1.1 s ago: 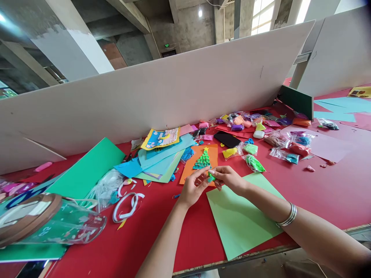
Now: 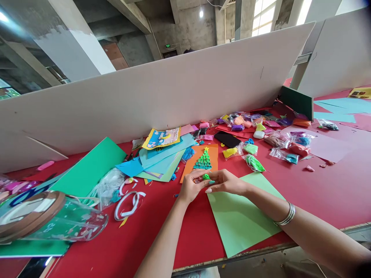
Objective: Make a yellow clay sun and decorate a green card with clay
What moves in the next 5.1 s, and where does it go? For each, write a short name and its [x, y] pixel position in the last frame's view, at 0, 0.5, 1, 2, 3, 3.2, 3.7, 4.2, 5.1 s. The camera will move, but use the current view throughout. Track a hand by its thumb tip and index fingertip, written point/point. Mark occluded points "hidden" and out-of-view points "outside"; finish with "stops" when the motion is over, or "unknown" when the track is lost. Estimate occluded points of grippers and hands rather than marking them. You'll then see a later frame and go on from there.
left hand: [211, 180]/[209, 169] [201, 170]/[199, 167] [213, 179]/[211, 173] [213, 178]/[213, 176] [213, 178]/[212, 177] [210, 174]/[211, 177] [207, 174]/[206, 165] [215, 181]/[210, 167] [202, 171]/[200, 161]
right hand: [207, 192]/[201, 185] [206, 180]/[208, 189] [205, 189]/[199, 182] [203, 188]/[206, 191] [204, 187]/[202, 186] [205, 183]/[205, 187] [207, 171]/[204, 180] [205, 178]/[203, 185] [211, 165]/[207, 182]

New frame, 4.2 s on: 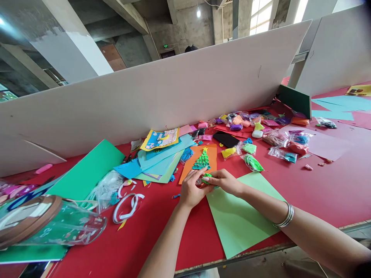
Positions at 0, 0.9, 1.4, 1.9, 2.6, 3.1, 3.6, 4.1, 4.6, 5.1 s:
green clay piece: [206, 177] [203, 173] [209, 180] [202, 168] [205, 172] [208, 179] [208, 184] [183, 179] [187, 177] [189, 176]
left hand: [213, 181]/[208, 167] [201, 171]/[199, 162] [209, 179]/[211, 176] [194, 169]/[195, 168] [204, 175]/[205, 178] [212, 183]/[210, 164] [211, 180]/[215, 175] [190, 169]/[192, 174] [190, 174]/[193, 175] [194, 171]/[197, 178]
right hand: [203, 179]/[201, 186] [208, 166]/[205, 182] [204, 175]/[207, 183] [210, 163]/[213, 173] [204, 172]/[209, 173] [205, 170]/[207, 179] [208, 166]/[203, 186] [207, 166]/[198, 187] [204, 170]/[200, 191] [203, 172]/[201, 192]

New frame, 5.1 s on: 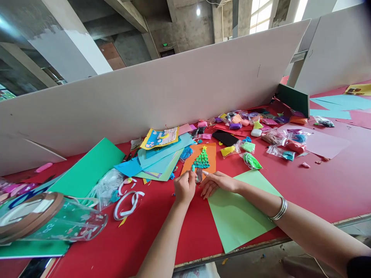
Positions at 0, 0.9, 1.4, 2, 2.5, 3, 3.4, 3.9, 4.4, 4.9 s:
green clay piece: [189, 174] [193, 172] hidden hidden [190, 183] [188, 197] [186, 210] [183, 227] hidden hidden
left hand: [193, 169]/[196, 175] [198, 170]/[197, 165] [198, 171]/[200, 180] [198, 171]/[201, 178] [196, 172]/[199, 174] [199, 240]/[204, 218] [193, 246]/[195, 222] [188, 218]/[190, 217] [215, 229]/[207, 196] [219, 237]/[209, 197]
right hand: [202, 170]/[200, 189] [202, 174]/[202, 191] [201, 174]/[201, 191] [201, 175]/[202, 192] [202, 176]/[201, 191] [202, 179]/[200, 190] [203, 178]/[201, 190] [201, 180]/[201, 190] [202, 169]/[203, 185] [203, 168]/[206, 188]

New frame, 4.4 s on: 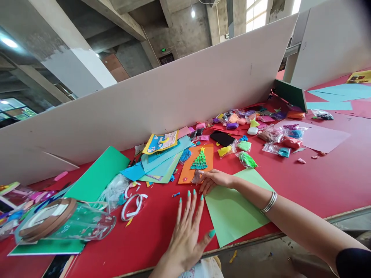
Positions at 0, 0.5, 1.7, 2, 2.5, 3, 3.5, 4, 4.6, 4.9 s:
green clay piece: hidden hidden hidden hidden hidden hidden hidden hidden [196, 218] [176, 207]
left hand: [212, 227]/[204, 196] [215, 234]/[205, 196] [216, 222]/[203, 189] [213, 207]/[199, 180] [211, 199]/[200, 175] [210, 194]/[200, 172] [204, 202]/[194, 177] [205, 190]/[191, 171] [200, 233]/[191, 199] [209, 199]/[197, 177]
right hand: [198, 170]/[200, 186] [198, 170]/[202, 188] [200, 170]/[214, 182] [201, 168]/[215, 181] [202, 166]/[216, 181] [202, 165]/[215, 181] [203, 164]/[214, 182] [202, 166]/[211, 186] stops

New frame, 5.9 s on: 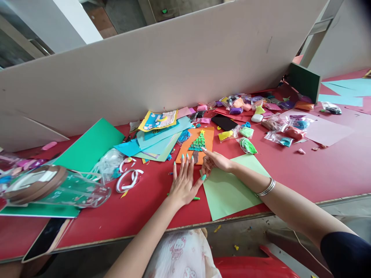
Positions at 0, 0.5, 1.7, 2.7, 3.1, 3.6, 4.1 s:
green clay piece: [185, 197] [186, 209] [183, 194] [183, 183] [181, 198] [182, 198] [186, 190]
left hand: [202, 179]/[193, 159] [186, 179]/[181, 160] [196, 182]/[188, 163] [207, 195]/[201, 169] [204, 238]/[200, 198] [202, 226]/[197, 192] [198, 203]/[191, 174]

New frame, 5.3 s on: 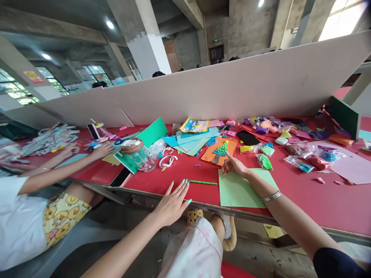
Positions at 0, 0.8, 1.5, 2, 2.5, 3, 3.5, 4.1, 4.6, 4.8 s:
green clay piece: [202, 182] [205, 179] [205, 176] [201, 185] [194, 186] [195, 183] [196, 182] [196, 181] stops
light green paper sheet: [246, 188] [246, 188] [246, 188] [246, 188] [230, 193] [212, 199] stops
left hand: [190, 199]/[193, 182] [200, 197]/[200, 176] [202, 190]/[202, 174] [194, 191]/[199, 180] [189, 189]/[194, 181] [191, 191]/[195, 175] [192, 190]/[197, 175] [191, 189]/[196, 177] [183, 184]/[188, 177] [188, 187]/[193, 175]
right hand: [227, 150]/[229, 167] [228, 150]/[229, 167] [217, 156]/[224, 171] [207, 159]/[213, 175] unknown

